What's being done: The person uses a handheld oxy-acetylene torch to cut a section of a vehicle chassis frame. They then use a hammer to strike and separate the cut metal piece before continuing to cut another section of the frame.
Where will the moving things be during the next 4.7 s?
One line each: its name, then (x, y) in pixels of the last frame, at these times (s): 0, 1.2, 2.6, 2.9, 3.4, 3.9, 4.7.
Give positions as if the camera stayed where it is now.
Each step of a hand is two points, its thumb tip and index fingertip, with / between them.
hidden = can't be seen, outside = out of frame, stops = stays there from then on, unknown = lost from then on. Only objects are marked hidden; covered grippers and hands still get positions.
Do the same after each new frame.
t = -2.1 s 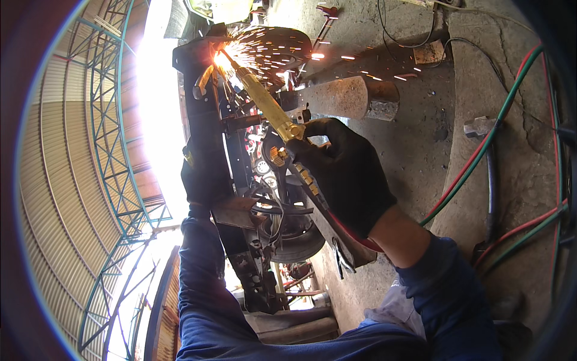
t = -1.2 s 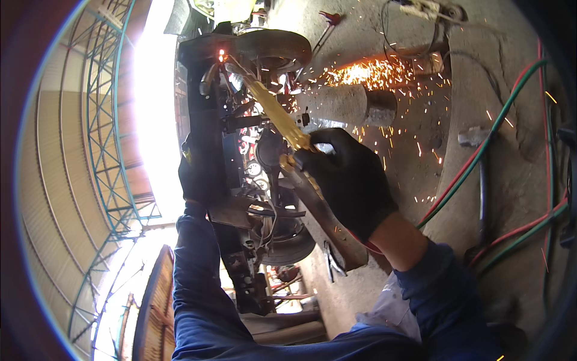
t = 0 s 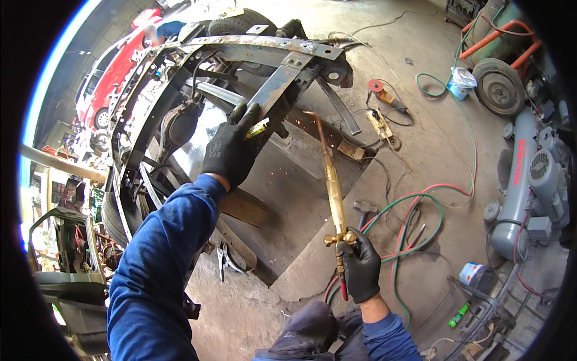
brass cutting torch with hoses: (334, 194) (348, 149) (401, 237) (391, 217) (377, 208) (370, 221) (373, 256)
small yellow lighter: (258, 128) (256, 142) (255, 122) (244, 120) (238, 116) (240, 119) (249, 130)
left hand: (260, 133)/(256, 108) (254, 144)/(257, 114) (247, 109)/(280, 128) (251, 116)/(264, 112) (225, 97)/(256, 102) (229, 96)/(252, 111) (238, 112)/(260, 129)
right hand: (340, 245)/(346, 229) (354, 217)/(368, 200) (441, 321)/(430, 298) (448, 304)/(428, 283) (455, 286)/(426, 273) (441, 295)/(412, 284) (431, 339)/(405, 312)

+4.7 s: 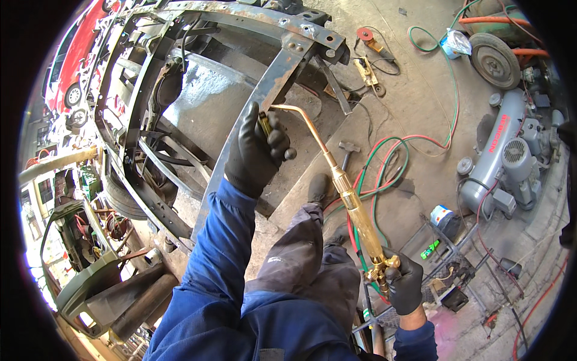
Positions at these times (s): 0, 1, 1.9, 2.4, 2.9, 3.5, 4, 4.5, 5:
brass cutting torch with hoses: (357, 215) (354, 199) (360, 160) (345, 122) (346, 123) (345, 122) (346, 120) stops
small yellow lighter: (264, 125) (328, 187) (306, 145) (298, 112) (306, 113) (306, 112) (307, 110) stops
left hand: (251, 106)/(275, 125) (352, 197)/(347, 184) (320, 146)/(328, 125) (307, 112)/(324, 85) (310, 115)/(332, 85) (312, 115)/(331, 84) (311, 114)/(329, 83) (317, 113)/(331, 82) (318, 113)/(331, 81)
right hand: (388, 272)/(377, 251) (375, 255)/(370, 237) (366, 218)/(377, 199) (348, 174)/(365, 161) (347, 179)/(366, 163) (348, 178)/(366, 160) (350, 176)/(366, 158) (352, 176)/(369, 157) (354, 174)/(371, 153)

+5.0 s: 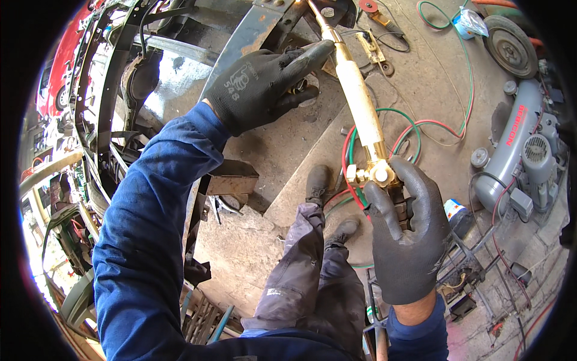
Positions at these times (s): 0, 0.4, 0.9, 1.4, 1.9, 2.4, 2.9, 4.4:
left hand: (311, 94)/(330, 47) (311, 95)/(325, 50) (310, 94)/(326, 47) (311, 93)/(328, 47) (311, 94)/(333, 44) (312, 94)/(331, 48) (309, 92)/(331, 41) (304, 89)/(325, 36)
right hand: (368, 194)/(396, 162) (366, 191)/(393, 161) (366, 190)/(392, 161) (369, 189)/(391, 157) (377, 193)/(390, 159) (379, 197)/(394, 159) (379, 194)/(403, 162) (392, 192)/(404, 153)

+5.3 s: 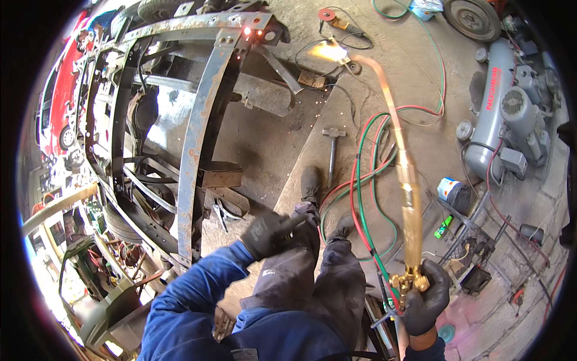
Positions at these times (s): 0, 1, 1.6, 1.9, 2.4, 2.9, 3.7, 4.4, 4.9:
brass cutting torch with hoses: (410, 208) (406, 308) (385, 330) (396, 330) (401, 316) (403, 305) (408, 321) stops
left hand: (302, 236)/(310, 213) (364, 310)/(363, 302) (325, 259)/(325, 242) (295, 228)/(278, 208) (351, 300)/(358, 285) (358, 313)/(361, 305) (370, 319)/(371, 311) (288, 256)/(283, 232) (201, 182)/(179, 157)
right hand: (404, 285)/(425, 258) (384, 325)/(398, 300) (364, 335)/(365, 329) (381, 331)/(379, 328) (390, 315)/(390, 312) (392, 299)/(388, 298) (389, 317)/(387, 313) (369, 318)/(370, 316) (378, 288)/(377, 286)

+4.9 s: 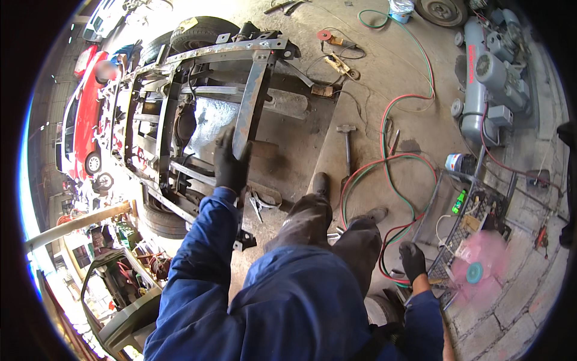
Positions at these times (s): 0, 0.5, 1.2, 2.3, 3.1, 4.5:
short steel sledgehammer: (348, 142) (348, 142) (348, 142) (347, 136) (349, 142) (330, 71)
short grey metal bar: (297, 73) (294, 70) (354, 146) (264, 140) (269, 134) (272, 122)
left hand: (251, 145)/(235, 128) (260, 121)/(237, 105) (257, 123)/(235, 106) (260, 141)/(266, 127) (265, 136)/(270, 124) (268, 130)/(273, 121)
right hand: (401, 246)/(400, 247) (306, 80)/(321, 80) (364, 151)/(370, 153) (330, 146)/(339, 142) (340, 144)/(340, 148) (311, 90)/(311, 99)

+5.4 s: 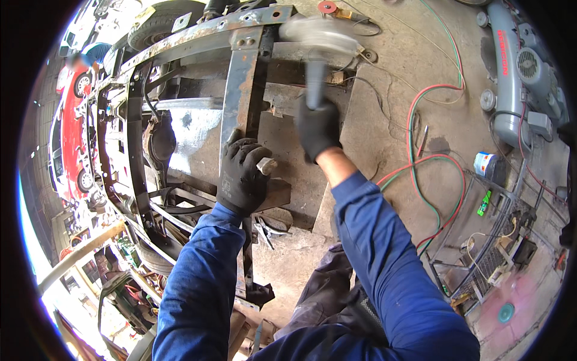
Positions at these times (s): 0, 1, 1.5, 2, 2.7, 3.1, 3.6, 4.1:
short steel sledgehammer: (316, 68) (442, 203) (487, 166) (438, 117) (399, 40) outside hidden (248, 33)
short grey metal bar: (265, 165) (295, 155) (119, 218) hidden hidden hidden hidden outside
left hand: (268, 164)/(268, 153) (287, 162)/(284, 151) (127, 232)/(127, 216) unknown
right hand: (308, 96)/(310, 111) (452, 229)/(463, 220) (494, 214)/(505, 205) (447, 131)/(457, 126) (452, 62)/(456, 57) outside unknown

